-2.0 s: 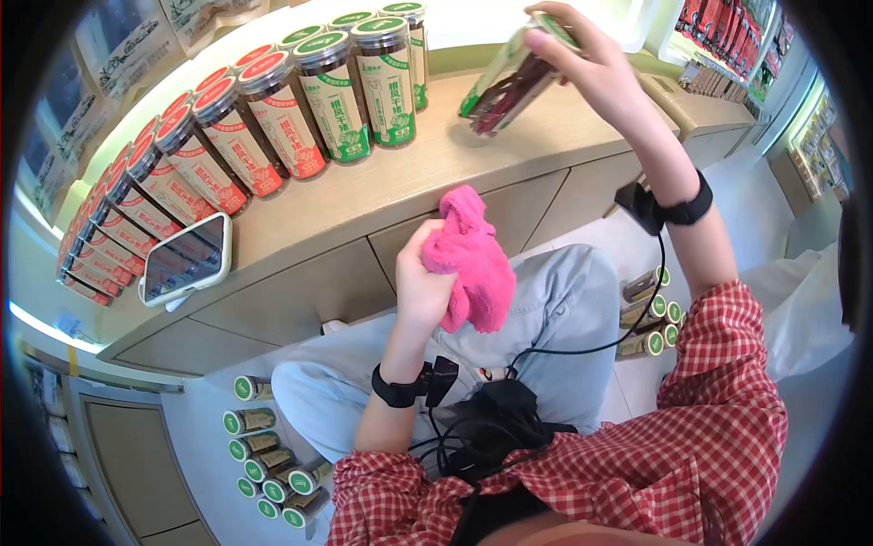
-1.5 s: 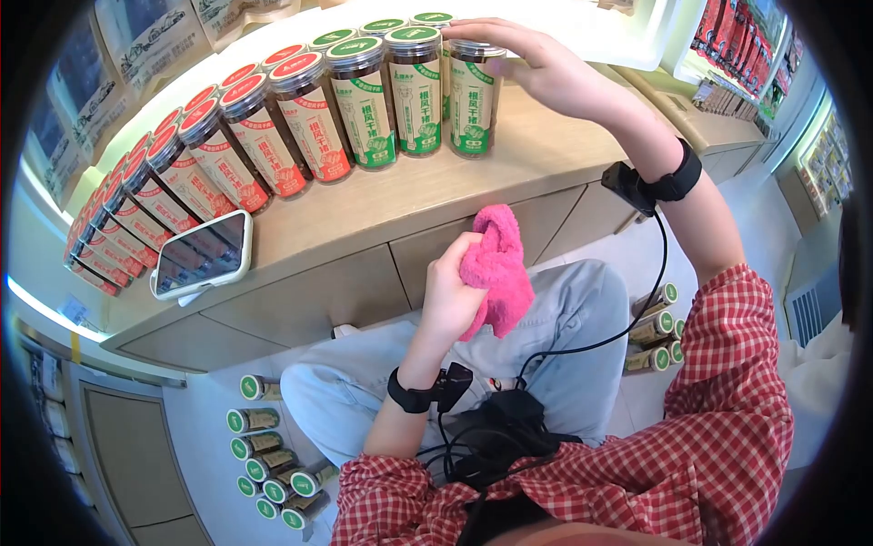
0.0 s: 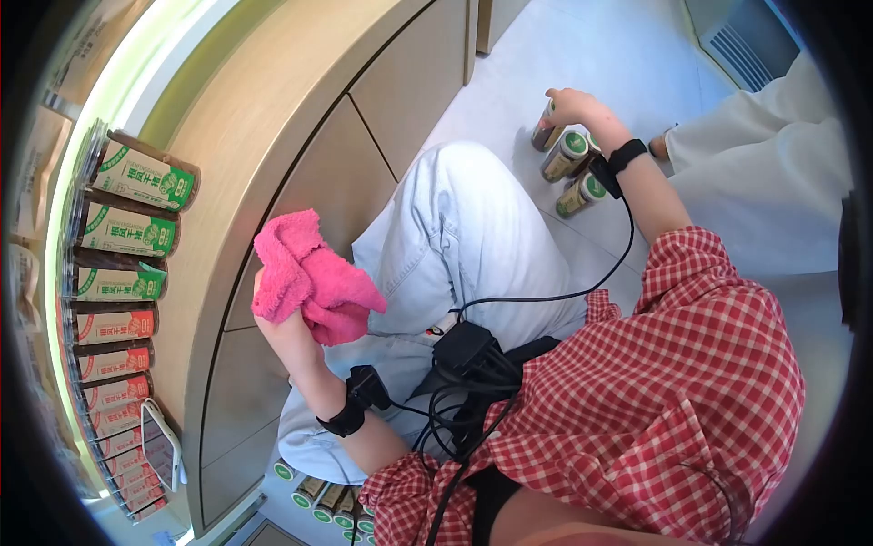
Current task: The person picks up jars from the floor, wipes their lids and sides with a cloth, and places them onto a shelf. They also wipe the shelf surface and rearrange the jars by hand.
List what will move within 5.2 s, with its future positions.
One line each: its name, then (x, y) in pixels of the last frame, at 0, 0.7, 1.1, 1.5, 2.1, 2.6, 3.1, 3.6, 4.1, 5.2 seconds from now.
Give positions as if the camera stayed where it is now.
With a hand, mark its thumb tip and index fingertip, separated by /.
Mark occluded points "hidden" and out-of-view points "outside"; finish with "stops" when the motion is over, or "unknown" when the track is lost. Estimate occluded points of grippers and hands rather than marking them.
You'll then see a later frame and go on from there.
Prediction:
pink cloth: (314, 277) (310, 281) (281, 297) (272, 290) (264, 298) (331, 288) (353, 311) (313, 306) (270, 326) (274, 317)
green-lidded jar: (548, 126) (369, 254) (316, 267) (304, 288) (298, 309) (291, 286) (252, 263) (216, 258) (72, 285) (105, 136)
left hand: (291, 276)/(282, 258) (322, 287)/(298, 243) (283, 297)/(274, 281) (315, 319)/(264, 287) (279, 321)/(250, 304) (351, 294)/(317, 242) (327, 287)/(311, 257) (270, 295)/(256, 277) (250, 321)/(231, 297) unknown
right hand: (546, 125)/(551, 95) (435, 265)/(403, 197) (377, 269)/(340, 192) (333, 319)/(276, 187) (320, 289)/(302, 148) (308, 268)/(275, 204) (294, 207)/(278, 119) (262, 139)/(263, 80) (144, 168)/(143, 55) (113, 108)/(96, 97)

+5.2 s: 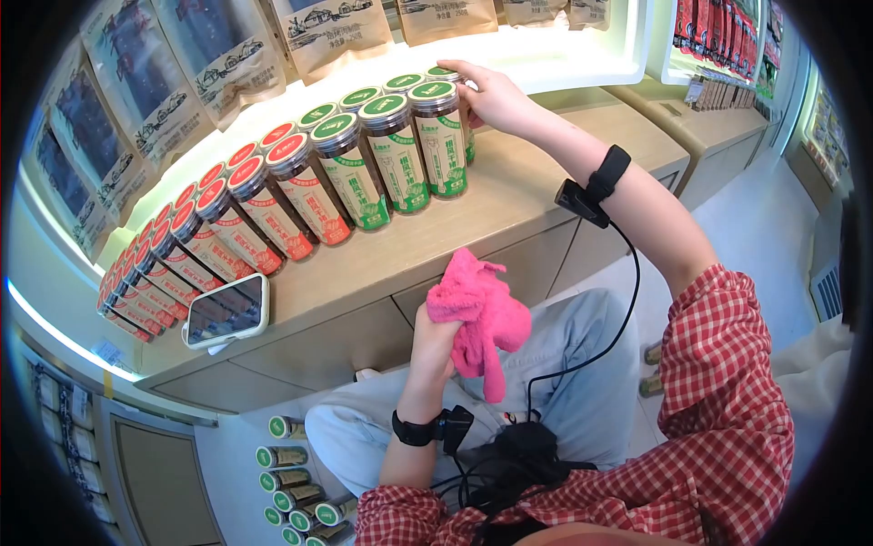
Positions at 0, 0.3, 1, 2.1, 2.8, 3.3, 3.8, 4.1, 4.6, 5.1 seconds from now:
pink cloth: (469, 316) (469, 315) (477, 314) (495, 316) (454, 319) (463, 289) (463, 302) (413, 295) (472, 304) (449, 306)
green-lidded jar: hidden hidden (662, 378) (672, 289) (504, 323) (502, 312) (501, 305) (500, 301) (543, 266) (541, 172)
right hand: (453, 90)/(439, 65) (557, 134)/(559, 90) (668, 363)/(683, 340) (695, 324)/(742, 302) (487, 332)/(515, 276) (458, 333)/(452, 239) (463, 343)/(465, 242) (493, 259)/(489, 216) (560, 248)/(567, 199) (525, 202)/(551, 140)

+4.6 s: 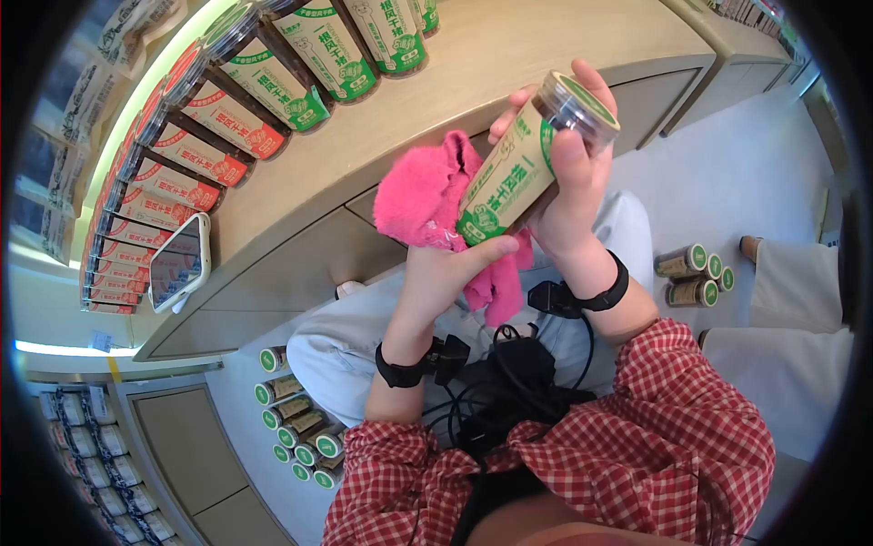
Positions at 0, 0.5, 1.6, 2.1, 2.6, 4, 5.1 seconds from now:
pink cloth: (439, 212) (406, 218) (403, 205) (417, 203) (421, 201) (336, 230) (365, 256)
green-lidded jar: (532, 161) (519, 18) outside stops
green-lidded jar: hidden hidden hidden hidden hidden (369, 295) (426, 250)
left hand: (511, 245)/(486, 189) (432, 210)/(409, 181) (436, 214)/(419, 179) (447, 212)/(436, 176) (458, 243)/(455, 208) (349, 222)/(381, 175) (355, 278)/(372, 215)
right hand: (557, 136)/(567, 66) (493, 62)/outside (470, 42)/outside (458, 53)/outside (636, 87)/(667, 41) (376, 349)/(343, 302) (441, 293)/(364, 153)

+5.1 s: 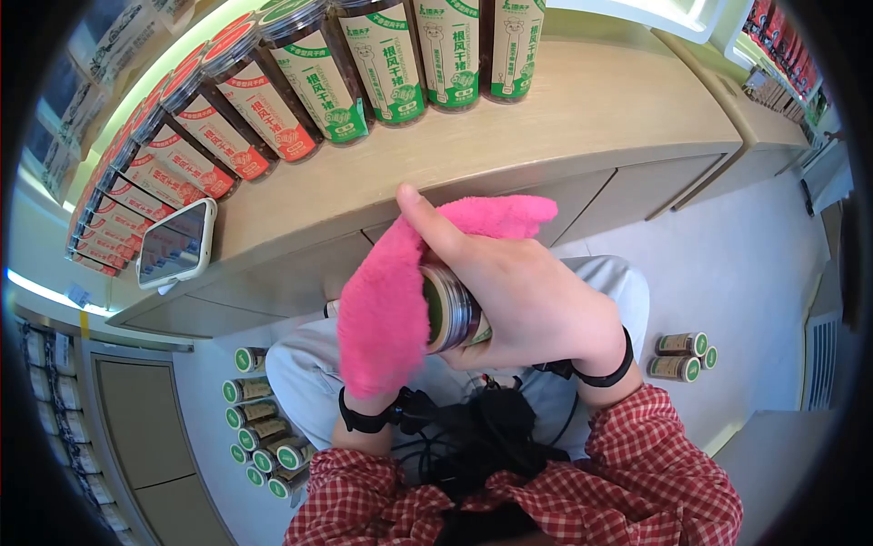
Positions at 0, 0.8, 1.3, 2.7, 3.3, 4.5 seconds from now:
pink cloth: (386, 298) (443, 271) (414, 254) (447, 275) (453, 271) (444, 271)
green-lidded jar: (454, 307) (498, 258) (532, 218) (638, 65) (551, 2) (540, 36)
left hand: (372, 319)/(400, 255) (458, 270)/(428, 214) (386, 236)/(403, 202) (455, 274)/(462, 248) (466, 275)/(472, 255) (455, 261)/(448, 230)
right hand: (456, 349)/(413, 192) (447, 296)/(415, 177) (525, 232)/(527, 109) (672, 32)/outside outside (697, 354)/(718, 342)

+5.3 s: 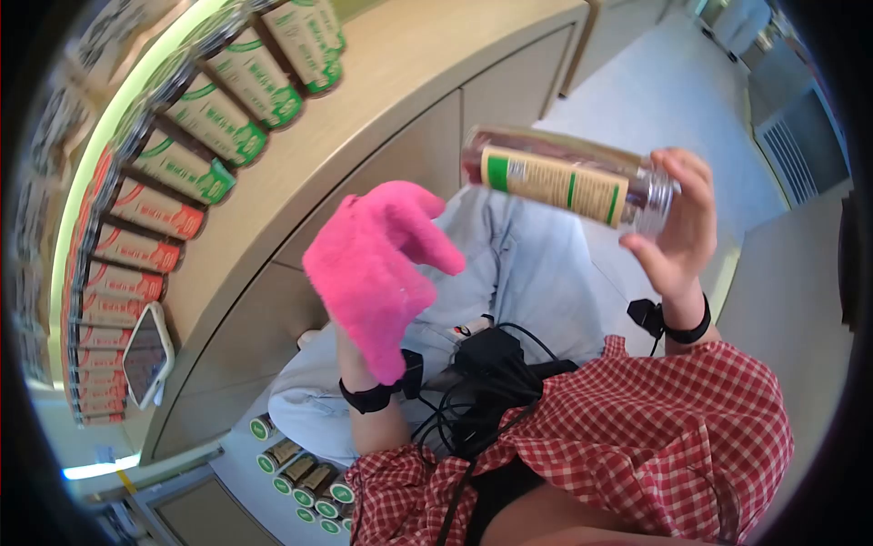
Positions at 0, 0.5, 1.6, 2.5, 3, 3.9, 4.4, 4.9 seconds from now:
pink cloth: (378, 266) (272, 274) (371, 278) (305, 283) (311, 261) (334, 238) (351, 223) (345, 227)
green-lidded jar: (566, 180) (257, 370) (368, 179) (317, 178) outside outside outside outside
left hand: (341, 254)/(337, 228) (259, 256)/(277, 226) (306, 246)/(350, 209) (299, 262)/(261, 236) (309, 252)/(283, 237) (252, 297)/(294, 220) (326, 265)/(342, 205) (301, 269)/(314, 214)
right hand: (615, 240)/(664, 158) (264, 370)/(204, 316) (433, 92)/(377, 49) (347, 124)/(337, 77) outside (350, 1)/outside (331, 53)/outside (343, 37)/outside

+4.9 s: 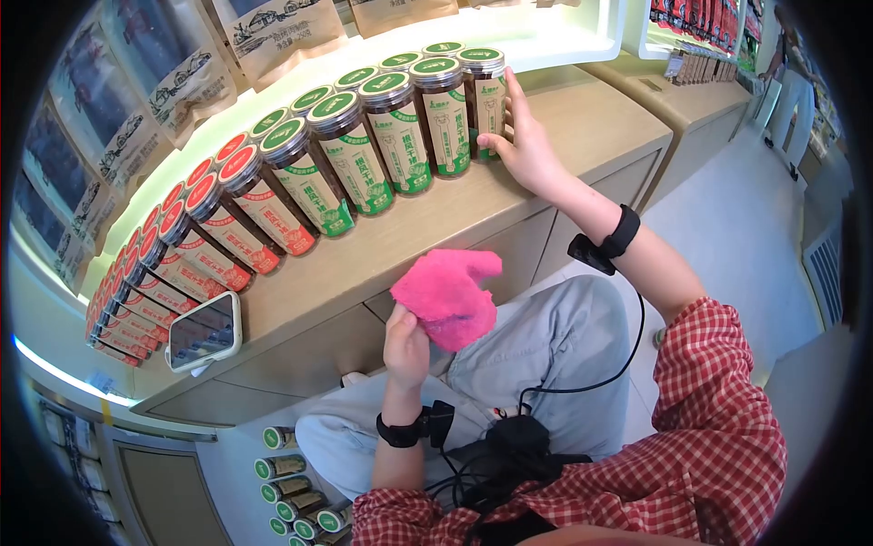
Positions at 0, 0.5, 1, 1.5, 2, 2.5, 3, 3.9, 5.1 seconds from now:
pink cloth: (447, 295) (412, 309) (428, 316) (443, 308) (407, 306) (391, 317) (453, 326) (433, 337) (441, 321)
green-lidded jar: (487, 104) (489, 121) stops
green-lidded jar: (664, 331) (664, 331) (665, 314) (499, 332) (444, 339) (442, 329) (471, 249) (514, 73) (519, 104)
left hand: (404, 317)/(423, 277) (361, 318)/(379, 293) (370, 306)/(400, 281) (422, 299)/(443, 280) (403, 299)/(423, 299) (374, 330)/(377, 289) (446, 310)/(440, 266) (394, 294)/(418, 288) (379, 310)/(420, 264)
right hand: (477, 139)/(510, 70) (707, 261)/(724, 247) (665, 323)/(674, 294) (503, 365)/(505, 328) (392, 358)/(400, 284) (446, 343)/(409, 296) (522, 217)/(484, 199) (498, 71)/(524, 45) (703, 310)/(722, 304)

